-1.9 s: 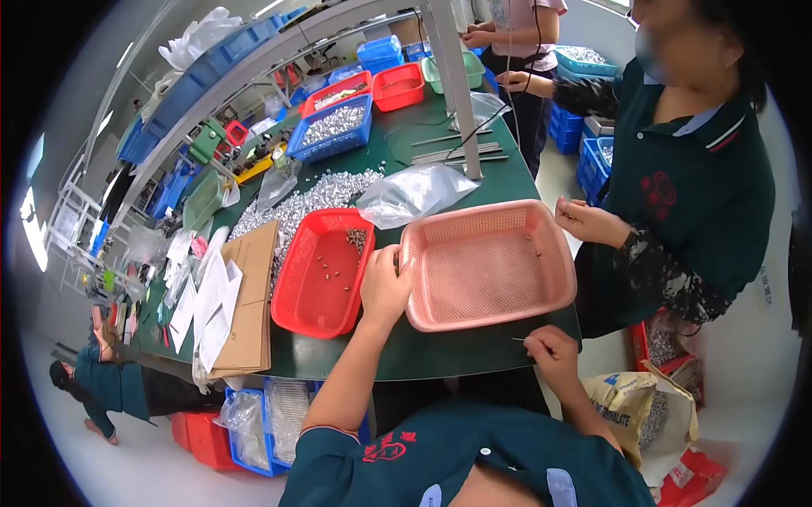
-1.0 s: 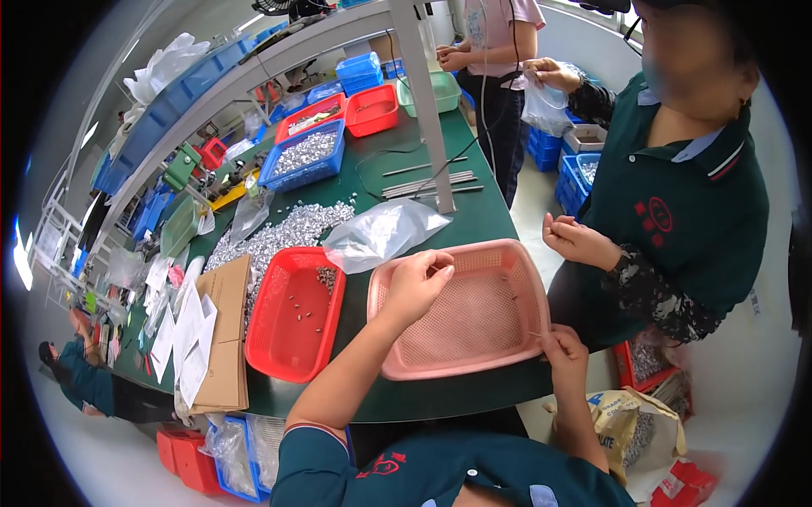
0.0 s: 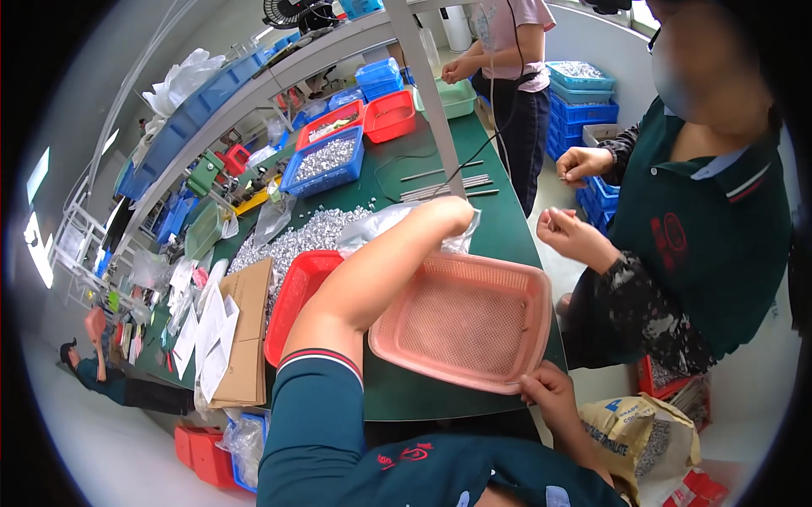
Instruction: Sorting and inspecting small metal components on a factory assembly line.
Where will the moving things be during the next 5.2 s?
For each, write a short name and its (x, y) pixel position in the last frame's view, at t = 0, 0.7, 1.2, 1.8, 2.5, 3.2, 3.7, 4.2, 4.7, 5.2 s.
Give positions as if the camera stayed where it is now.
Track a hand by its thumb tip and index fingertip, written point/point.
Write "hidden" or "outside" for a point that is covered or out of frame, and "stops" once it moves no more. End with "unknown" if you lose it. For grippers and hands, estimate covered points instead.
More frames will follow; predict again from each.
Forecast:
thin metal pin: hidden hidden hidden hidden hidden hidden (437, 349) (434, 351) (441, 337) (446, 332)
handful of small metal parts: hidden hidden hidden hidden (421, 218) (392, 289) (420, 351) (420, 363) (418, 347) (425, 346)
left hand: (457, 231)/(455, 232) (434, 256)/(435, 252) (458, 262)/(451, 255) (453, 233)/(453, 232) (436, 208)/(440, 206) (400, 268)/(404, 261) (414, 323)/(426, 335) (421, 335)/(429, 347) (425, 325)/(434, 336) (428, 321)/(437, 332)
right hand: (524, 380)/(523, 391) (513, 400)/(512, 405) (512, 393)/(511, 400) (524, 378)/(523, 387) (525, 379)/(525, 387) (549, 364)/(548, 368) (445, 351)/(453, 356) (443, 348)/(454, 356) (447, 337)/(455, 350) (455, 330)/(460, 340)

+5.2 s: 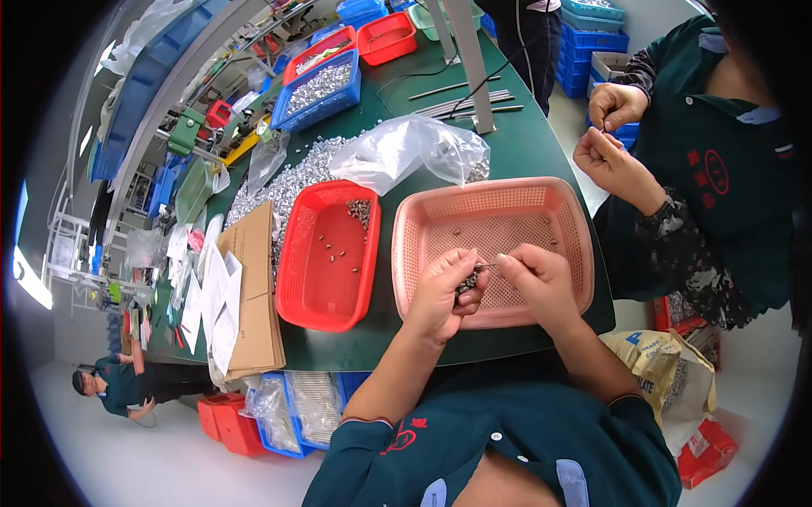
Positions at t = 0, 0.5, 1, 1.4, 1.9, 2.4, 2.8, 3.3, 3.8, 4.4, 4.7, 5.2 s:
thin metal pin: (490, 264) (484, 264) (482, 258) (480, 265) (478, 274) (462, 268) (473, 267) (486, 265) (477, 266) (464, 267) (475, 272) (494, 261)
handful of small metal parts: (467, 281) (464, 293) (461, 295) (373, 278) (428, 286) (454, 298) (469, 295) (463, 295) (465, 299) (443, 295) (450, 304) (420, 297)
left hand: (469, 252)/(479, 264) (470, 258)/(477, 280) (472, 260)/(477, 280) (351, 247)/(369, 262) (403, 245)/(434, 284) (440, 244)/(460, 291) (460, 240)/(474, 281) (467, 256)/(469, 285) (464, 247)/(470, 293) (450, 260)/(451, 289) (458, 269)/(457, 294) (415, 263)/(418, 289)
right hand: (501, 261)/(505, 272) (495, 264)/(511, 271) (492, 256)/(502, 267) (520, 249)/(520, 269) (487, 266)/(491, 272) (474, 262)/(481, 267) (485, 265)/(494, 273) (495, 257)/(506, 266) (496, 250)/(509, 267) (475, 259)/(487, 270) (482, 263)/(491, 276) (499, 248)/(504, 267)

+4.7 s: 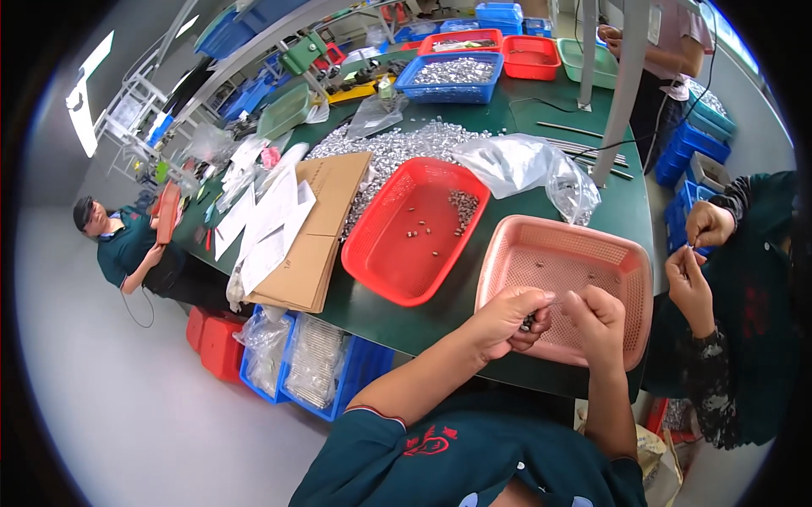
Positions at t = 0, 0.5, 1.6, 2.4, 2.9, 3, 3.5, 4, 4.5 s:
thin metal pin: (558, 303) (578, 300) (560, 306) (560, 298) (564, 296) stops
handful of small metal parts: (527, 322) (502, 305) (520, 310) (523, 308) (530, 314) stops
left hand: (547, 294)/(536, 316) (511, 272)/(504, 296) (531, 288)/(546, 290) (535, 279)/(544, 287) (541, 286)/(556, 291) (542, 287)/(553, 292) (549, 290)/(557, 293) (551, 293)/(553, 304) (552, 298)/(554, 309)
right hand: (568, 297)/(569, 312) (587, 291)/(583, 309) (572, 306)/(572, 314) stops

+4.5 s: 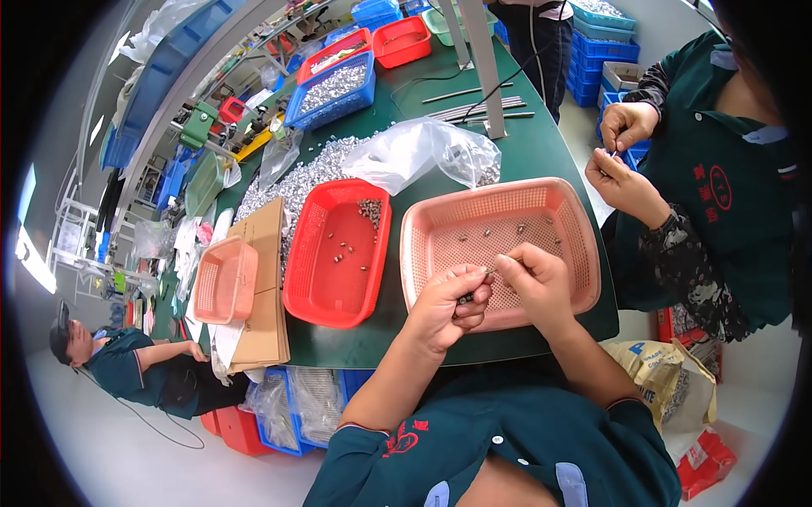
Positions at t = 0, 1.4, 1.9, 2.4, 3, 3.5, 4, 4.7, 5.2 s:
thin metal pin: (492, 266) (504, 263) (488, 270) (487, 273) (495, 266) (508, 263) (488, 271) stops
handful of small metal parts: (466, 297) (461, 294) (461, 297) (463, 299) (466, 299) (380, 272) (455, 296) (465, 295) (469, 299)
left hand: (477, 270)/(484, 280) (466, 258)/(478, 280) (468, 261)/(473, 276) (475, 264)/(475, 279) (478, 267)/(480, 282) (360, 247)/(389, 249) (459, 265)/(468, 270) (469, 265)/(468, 271) (471, 264)/(480, 271)
right hand: (499, 264)/(506, 270) (516, 252)/(516, 257) (500, 262)/(504, 267) (497, 273)/(502, 273) (510, 257)/(510, 266) (517, 256)/(518, 265) (500, 266)/(499, 271) stops

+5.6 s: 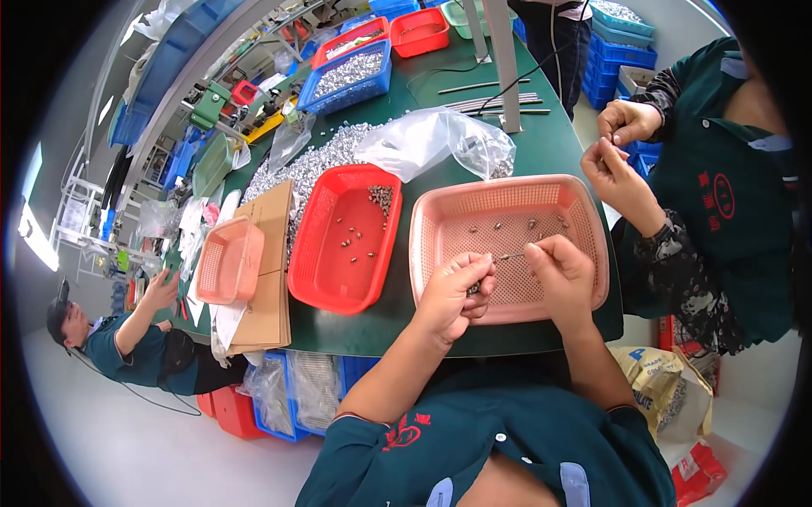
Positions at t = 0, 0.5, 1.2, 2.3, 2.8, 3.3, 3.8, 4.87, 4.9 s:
thin metal pin: (515, 255) (505, 262) (514, 266) (488, 278) (491, 273) (496, 264) (512, 253) (492, 265) (492, 265)
handful of small metal parts: (473, 289) (469, 286) (491, 283) (475, 292) (471, 297) (473, 296) (441, 291) (465, 292) (465, 292)
left hand: (483, 258)/(488, 270) (473, 258)/(485, 264) (484, 258)/(494, 264) (473, 263)/(482, 268) (478, 259)/(484, 282) (482, 258)/(485, 284) (445, 253)/(448, 278) (469, 260)/(469, 269) (470, 260)/(469, 269)
right hand: (527, 251)/(528, 258) (519, 265)/(524, 268) (524, 259)/(523, 266) (507, 276)/(508, 277) (508, 269)/(511, 271) (507, 265)/(514, 270) (519, 250)/(520, 260) (505, 265)/(507, 269) (505, 264)/(507, 269)

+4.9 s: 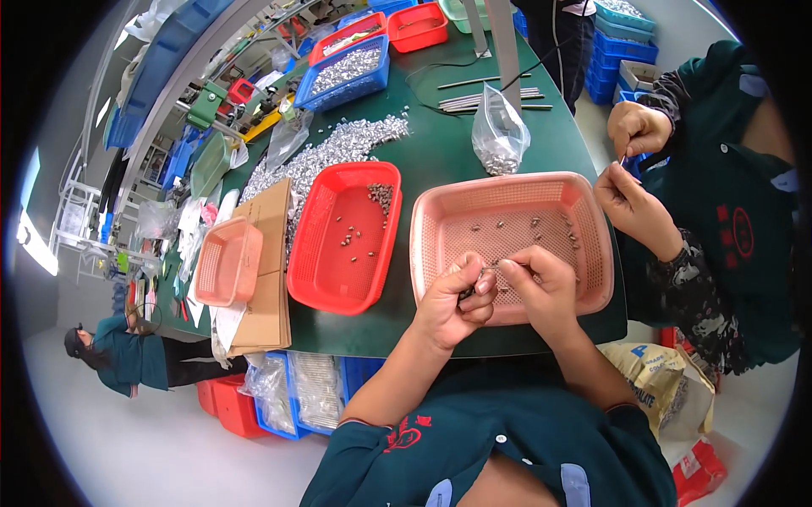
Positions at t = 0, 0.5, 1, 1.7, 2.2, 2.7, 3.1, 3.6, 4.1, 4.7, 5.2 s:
thin metal pin: (495, 265) (497, 268) (508, 260) (489, 270) (492, 265) (509, 260) (488, 268) (497, 265) (498, 268) (526, 253) (499, 267)
handful of small metal parts: (467, 293) (476, 295) (461, 283) (468, 290) (465, 298) (461, 287) (466, 289) (468, 291) (471, 296) (442, 285) (432, 275)
left hand: (472, 260)/(471, 269) (484, 264)/(482, 270) (466, 249)/(479, 256) (469, 253)/(480, 263) (477, 256)/(480, 284) (475, 258)/(485, 283) (471, 250)/(486, 272) (475, 257)/(484, 280) (484, 264)/(490, 283) (442, 254)/(450, 273) (425, 246)/(452, 246)
right hand: (508, 264)/(509, 269) (499, 274)/(505, 276) (517, 261)/(521, 267) (500, 268)/(506, 270) (503, 265)/(510, 266) (520, 253)/(522, 262) (499, 270)/(507, 265) (511, 265)/(516, 263) (507, 270)/(514, 269) (530, 252)/(533, 260) (510, 263)/(511, 267)

